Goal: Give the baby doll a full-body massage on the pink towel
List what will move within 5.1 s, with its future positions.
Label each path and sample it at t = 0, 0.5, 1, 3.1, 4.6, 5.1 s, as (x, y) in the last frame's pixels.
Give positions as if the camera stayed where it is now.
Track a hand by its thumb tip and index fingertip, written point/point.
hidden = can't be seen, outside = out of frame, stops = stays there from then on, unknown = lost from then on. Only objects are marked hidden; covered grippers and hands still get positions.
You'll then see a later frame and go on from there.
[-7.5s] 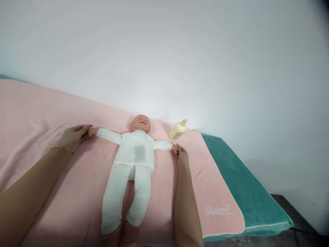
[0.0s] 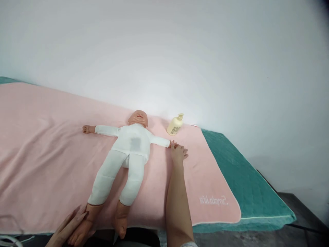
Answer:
right hand: (172, 140)/(174, 146) (171, 138)/(177, 133) (145, 148)/(140, 140) (165, 139)/(171, 131) (175, 140)/(176, 139) unknown

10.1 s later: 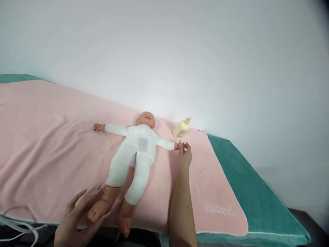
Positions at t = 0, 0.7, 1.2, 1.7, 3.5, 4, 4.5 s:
left hand: (102, 208)/(100, 190) (123, 158)/(116, 144) (109, 180)/(107, 164) (94, 214)/(95, 198) (106, 126)/(94, 124) (114, 121)/(109, 115) (133, 139)/(135, 137)
right hand: (181, 144)/(184, 142) (151, 150)/(144, 145) (177, 143)/(178, 137) unknown

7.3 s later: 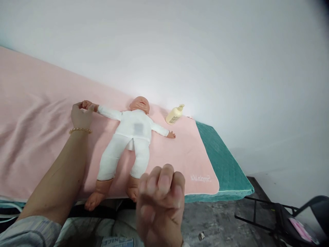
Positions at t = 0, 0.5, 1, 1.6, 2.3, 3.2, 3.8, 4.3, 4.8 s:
left hand: (93, 107)/(84, 104) (96, 104)/(88, 99) (123, 117)/(120, 109) (129, 123)/(129, 117) (93, 109)/(81, 106) (121, 113)/(120, 107) (127, 117)/(128, 114) (96, 106)/(86, 103) unknown
right hand: (150, 212)/(151, 189) (128, 201)/(137, 184) (146, 175)/(147, 161) (148, 147)/(149, 136) (134, 192)/(134, 181) (149, 160)/(152, 147) (152, 149)/(155, 137) (142, 188)/(142, 175) (138, 193)/(137, 183)

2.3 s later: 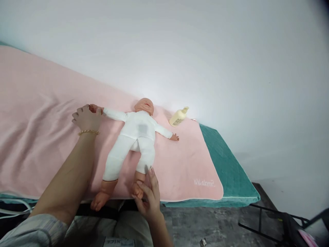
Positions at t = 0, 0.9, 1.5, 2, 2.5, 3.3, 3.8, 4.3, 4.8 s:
left hand: (100, 110)/(89, 107) (127, 115)/(126, 109) (133, 119)/(133, 116) (103, 107)/(94, 104) unknown
right hand: (137, 194)/(139, 183) (154, 162)/(157, 149) (157, 151)/(160, 140) (146, 191)/(147, 178) (141, 196)/(141, 186) (155, 151)/(158, 139) (153, 165)/(156, 152) (140, 197)/(140, 188) (145, 194)/(145, 182)

